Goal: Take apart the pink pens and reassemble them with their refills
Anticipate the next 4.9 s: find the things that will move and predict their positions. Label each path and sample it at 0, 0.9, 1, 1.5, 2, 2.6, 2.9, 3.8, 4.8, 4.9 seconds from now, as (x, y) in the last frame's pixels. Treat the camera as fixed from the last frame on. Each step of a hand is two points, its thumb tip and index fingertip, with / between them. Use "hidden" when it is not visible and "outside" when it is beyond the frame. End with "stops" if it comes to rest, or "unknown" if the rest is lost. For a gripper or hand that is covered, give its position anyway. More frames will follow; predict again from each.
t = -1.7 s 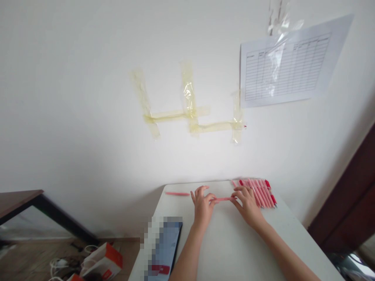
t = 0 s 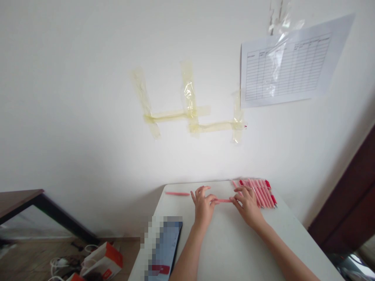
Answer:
pink pen: (223, 201) (222, 201) (222, 201) (223, 201) (222, 201) (224, 200) (222, 202) (241, 195) (245, 200) (245, 200)
left hand: (217, 201)/(218, 202) (215, 201)/(217, 202) (215, 201)/(217, 202) (214, 201)/(217, 202) (214, 200)/(217, 202) (215, 201)/(217, 202) (220, 202)/(219, 203) (211, 195)/(210, 188) stops
right hand: (232, 199)/(234, 202) (230, 201)/(232, 201) (230, 201)/(232, 202) (230, 201)/(231, 201) (230, 200)/(231, 201) (230, 201)/(229, 195) (227, 204)/(223, 200) (241, 196)/(240, 183) (258, 184)/(252, 198) (257, 185)/(252, 198)

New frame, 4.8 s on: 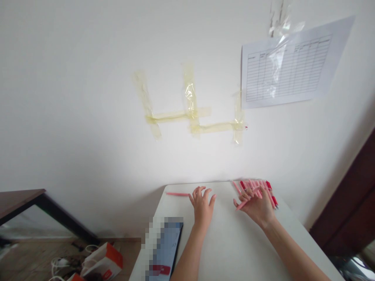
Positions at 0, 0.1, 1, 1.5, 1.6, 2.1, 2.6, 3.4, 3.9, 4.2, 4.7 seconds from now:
pink pen: (246, 201) (246, 201) (247, 195) (253, 181) (257, 181) hidden hidden hidden hidden hidden hidden
pink pen: (179, 194) (179, 194) (179, 194) (179, 194) (179, 194) (179, 194) (179, 194) (182, 192) (203, 194) (209, 196) (222, 200)
left hand: (212, 196)/(212, 191) (213, 196)/(212, 191) (214, 202)/(213, 194) (214, 203)/(214, 195) (214, 203)/(214, 196) (215, 204)/(215, 197) (213, 203)/(213, 196) (201, 198)/(196, 193) (198, 200)/(198, 196) (201, 199)/(204, 198) (215, 201)/(216, 199)
right hand: (259, 185)/(253, 199) (258, 186)/(253, 199) (250, 191)/(245, 184) (252, 186)/(253, 180) (256, 186)/(257, 180) (262, 190)/(261, 190) (261, 190)/(260, 190) (239, 197)/(236, 195) (240, 196)/(237, 195) (239, 197)/(234, 191) (232, 201)/(231, 201)

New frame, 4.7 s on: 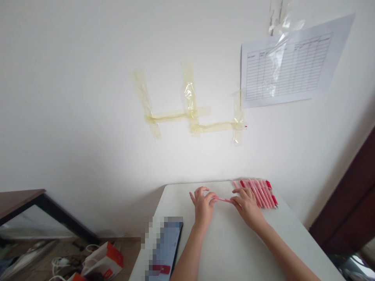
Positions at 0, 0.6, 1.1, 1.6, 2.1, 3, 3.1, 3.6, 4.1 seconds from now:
right hand: (231, 201)/(231, 200) (233, 200)/(233, 197) (236, 197)/(235, 198) (237, 196)/(235, 190) (235, 198)/(236, 198) (235, 198)/(236, 191) (235, 198)/(236, 188) (235, 198)/(236, 194) (236, 196)/(238, 195)

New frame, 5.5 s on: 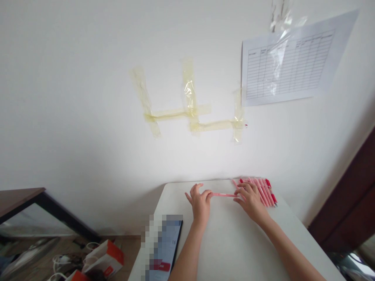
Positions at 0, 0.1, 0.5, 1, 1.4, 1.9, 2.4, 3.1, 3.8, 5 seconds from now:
pink pen: (223, 195) (223, 195) (223, 195) (223, 196) (222, 196) (223, 195) (231, 193) (233, 192) (232, 197) (231, 197)
left hand: (210, 194)/(212, 194) (210, 194)/(212, 194) (210, 195)/(212, 195) (210, 195)/(212, 194) (210, 195)/(212, 194) (209, 194)/(211, 194) (205, 193)/(207, 192) (203, 193)/(204, 192) (206, 193)/(207, 193) (203, 193)/(203, 193)
right hand: (235, 197)/(236, 194) (235, 198)/(235, 193) (235, 196)/(235, 195) (234, 197)/(236, 197) (234, 198)/(233, 197) (236, 196)/(236, 194) (239, 194)/(239, 192) (237, 195)/(241, 194) (234, 202)/(240, 203) (233, 198)/(235, 200)

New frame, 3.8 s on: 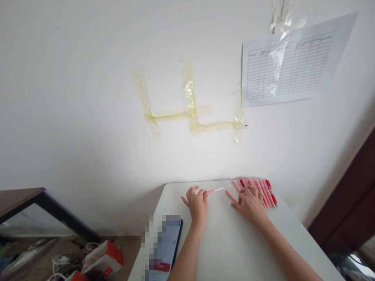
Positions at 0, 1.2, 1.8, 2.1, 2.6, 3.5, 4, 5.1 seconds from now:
white pen refill: (219, 190) (224, 195) (223, 198) (224, 197) stops
right hand: (234, 202)/(240, 204) (233, 199)/(235, 200) (230, 204)/(233, 206) (233, 200)/(235, 204) (234, 199)/(236, 202) (237, 197)/(237, 198) stops

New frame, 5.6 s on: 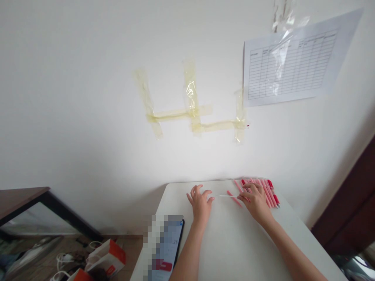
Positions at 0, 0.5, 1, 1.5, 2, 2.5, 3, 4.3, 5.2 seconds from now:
pink pen front section: (211, 198) (212, 197) (210, 200) (210, 200) (215, 204) (218, 206) (214, 203) (217, 203) (220, 204)
white pen refill: (229, 196) (227, 196) (230, 196) (228, 197) (229, 198) (228, 200) (216, 195) stops
left hand: (211, 199)/(212, 194) (213, 200)/(214, 199) (209, 200)/(210, 201) (209, 200)/(209, 201) (217, 204)/(215, 200) (220, 206)/(219, 205) (214, 204)/(213, 205) (219, 204)/(219, 195) (221, 205)/(221, 203)

